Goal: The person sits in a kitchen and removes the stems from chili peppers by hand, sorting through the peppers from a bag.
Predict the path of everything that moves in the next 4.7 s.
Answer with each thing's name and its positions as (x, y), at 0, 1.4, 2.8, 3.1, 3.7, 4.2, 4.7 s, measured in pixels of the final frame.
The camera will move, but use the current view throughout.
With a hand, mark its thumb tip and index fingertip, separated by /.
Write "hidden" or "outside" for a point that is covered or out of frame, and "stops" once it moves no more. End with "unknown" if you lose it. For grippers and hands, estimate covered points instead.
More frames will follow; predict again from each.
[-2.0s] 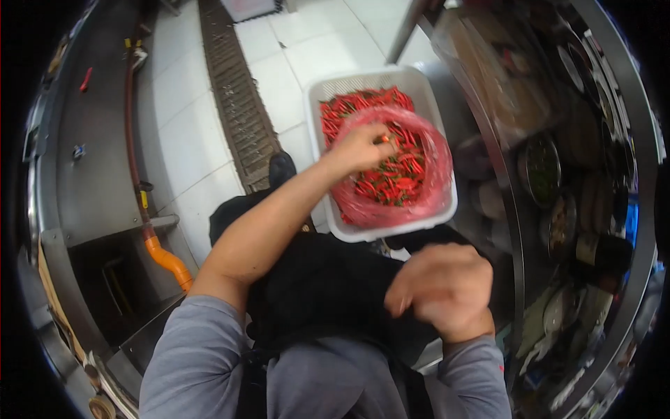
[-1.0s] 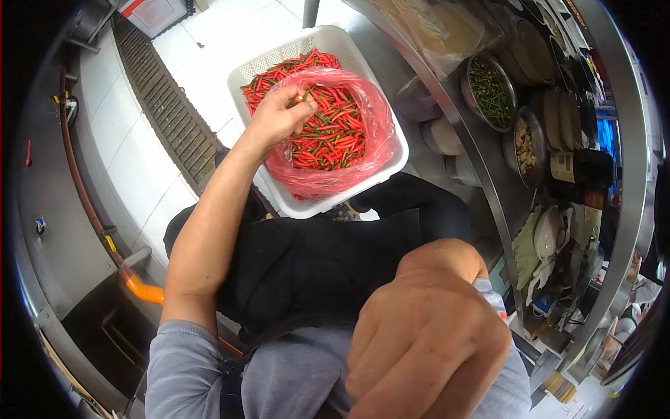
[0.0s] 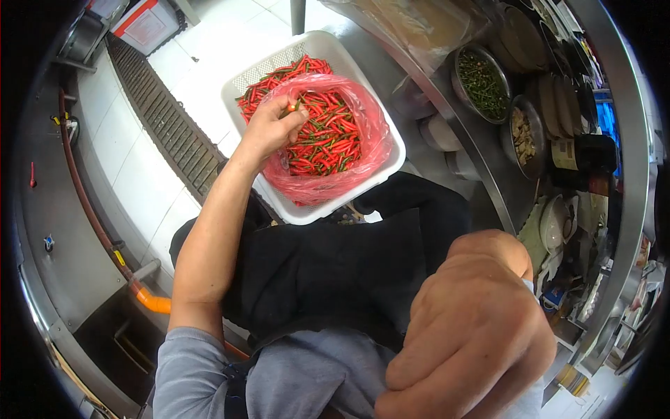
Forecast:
small handful of red chilies: (293, 107) (290, 105) (150, 92) hidden hidden hidden hidden
single red chili pepper: hidden (434, 183) (434, 180) (435, 182) (425, 171) (420, 166) hidden
left hand: (307, 108)/(301, 114) (302, 109)/(298, 113) (143, 73)/(146, 75) (230, 86)/(217, 79) (273, 190)/(270, 190) (264, 182)/(261, 184) (345, 51)/(339, 39)
right hand: outside (429, 151)/(431, 149) (428, 151)/(430, 150) (426, 150)/(427, 149) (422, 149)/(423, 148) (417, 147)/(418, 144) (426, 170)/(424, 162)

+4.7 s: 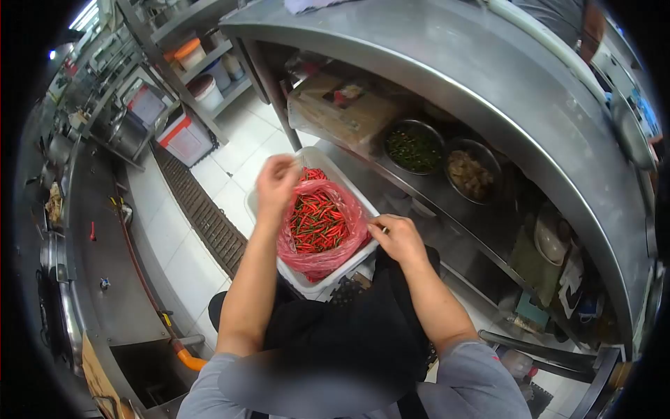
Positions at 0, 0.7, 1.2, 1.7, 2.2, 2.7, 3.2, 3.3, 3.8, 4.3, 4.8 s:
left hand: (295, 165)/(292, 158) (287, 203)/(289, 194) (317, 202)/(314, 194) (296, 191)/(296, 184) (325, 206)/(326, 194) (331, 201)/(333, 192) (322, 210)/(325, 201) (315, 215)/(319, 206) (313, 205)/(312, 188) (314, 201)/(306, 187) (320, 203)/(307, 184)
right hand: (372, 227)/(372, 222) (372, 230)/(375, 236) (329, 211)/(327, 202) (345, 192)/(341, 181) (346, 187)/(345, 181) (344, 187)/(340, 181) (344, 188)/(339, 182) (344, 188)/(339, 182) (341, 188)/(335, 182) stops

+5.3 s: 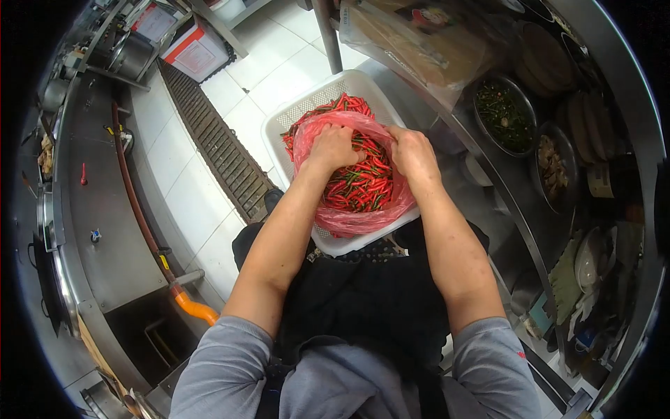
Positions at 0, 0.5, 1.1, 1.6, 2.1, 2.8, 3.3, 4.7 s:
small bunch of red chilies: hidden hidden hidden hidden hidden (345, 165) (358, 162) (331, 166)
left hand: (359, 150)/(348, 126) (360, 148)/(354, 126) (358, 153)/(359, 134) (362, 203)/(375, 188) (321, 161)/(328, 149) (333, 169)/(336, 159) (351, 167)/(352, 169) (335, 146)/(337, 155)
right hand: (394, 139)/(388, 129) (393, 138)/(387, 129) (395, 142)/(391, 130) (401, 146)/(396, 133) (408, 187)/(409, 175) (368, 186)/(375, 190) (364, 180)/(362, 177) (383, 186)/(380, 176)

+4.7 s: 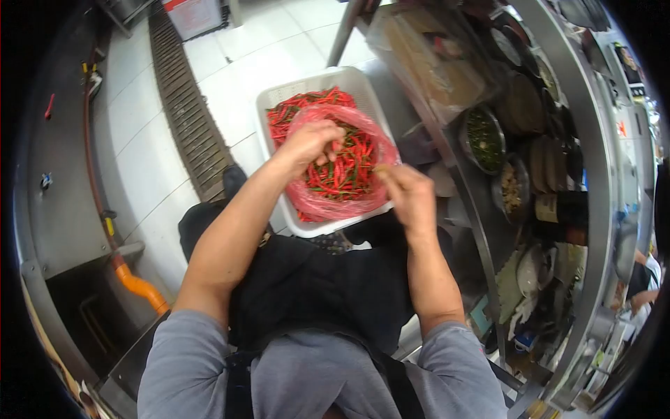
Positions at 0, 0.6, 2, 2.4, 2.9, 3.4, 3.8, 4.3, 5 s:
small bunch of red chilies: (333, 147) (320, 136) (341, 145) (338, 145) (334, 145) (361, 162) (353, 159) (348, 152) (342, 143)
left hand: (343, 129)/(341, 138) (332, 118)/(329, 122) (354, 125)/(350, 133) (358, 166)/(349, 158) (348, 137)/(343, 138) (360, 152)/(356, 152) (360, 144)/(354, 152) (346, 164)/(337, 157) (354, 145)/(343, 142)
right hand: (384, 173)/(383, 164) (381, 168)/(382, 158) (393, 165)/(394, 158) (496, 144)/(502, 138) (367, 183)/(374, 180) (366, 171)/(364, 171) (361, 174)/(359, 165) (371, 170)/(366, 155) (355, 174)/(359, 167)

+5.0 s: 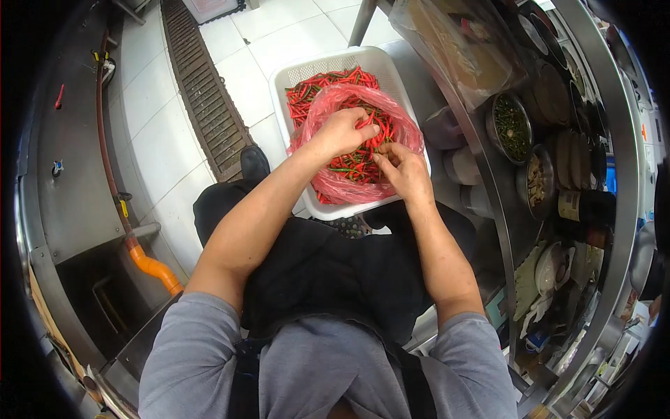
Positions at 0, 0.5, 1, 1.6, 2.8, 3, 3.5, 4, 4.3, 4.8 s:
small bunch of red chilies: (364, 124) (365, 139) (363, 128) (360, 116) (371, 146) (378, 142) (379, 137) (362, 124) (360, 121) (345, 107)
left hand: (378, 126)/(366, 122) (376, 125)/(369, 130) (372, 135)/(360, 129) (370, 127)/(358, 124) (377, 123)/(379, 121) (389, 133)/(390, 129) (392, 130)/(388, 128) (373, 105)/(374, 108) (375, 104)/(372, 106) (356, 91)/(357, 91)
right hand: (378, 156)/(382, 149) (371, 167)/(366, 159) (537, 125)/(542, 115) (389, 145)/(391, 138) (389, 160)/(387, 150) (400, 149)/(396, 160) (393, 151)/(387, 154) (420, 161)/(419, 152) (527, 129)/(530, 124) (390, 147)/(391, 142)

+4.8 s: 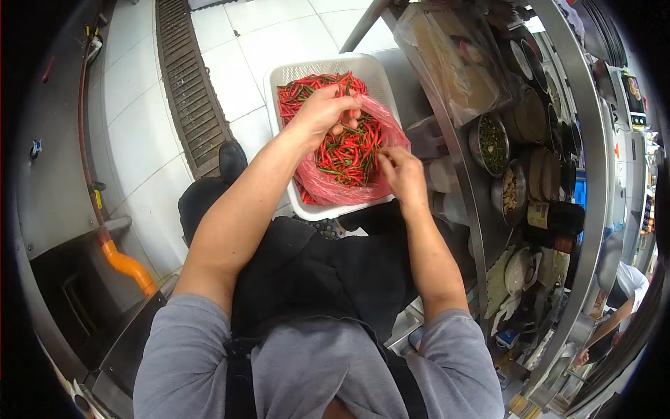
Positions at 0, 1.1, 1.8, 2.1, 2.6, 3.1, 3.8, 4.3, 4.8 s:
small bunch of red chilies: (347, 113) (357, 124) (371, 139) hidden hidden hidden hidden hidden hidden
left hand: (360, 98)/(359, 99) (369, 118)/(366, 120) (376, 126)/(371, 129) (372, 101)/(366, 105) (309, 86)/(307, 74) (350, 140)/(352, 133) (379, 148)/(370, 153) (369, 106)/(371, 110) (320, 85)/(321, 71)
right hand: (382, 154)/(382, 150) (382, 153)/(380, 154) (374, 149)/(372, 144) (373, 163)/(372, 153) (529, 156)/(531, 144) (376, 168)/(383, 166) (373, 167)/(377, 168) (437, 168)/(442, 160) (505, 173)/(505, 164)

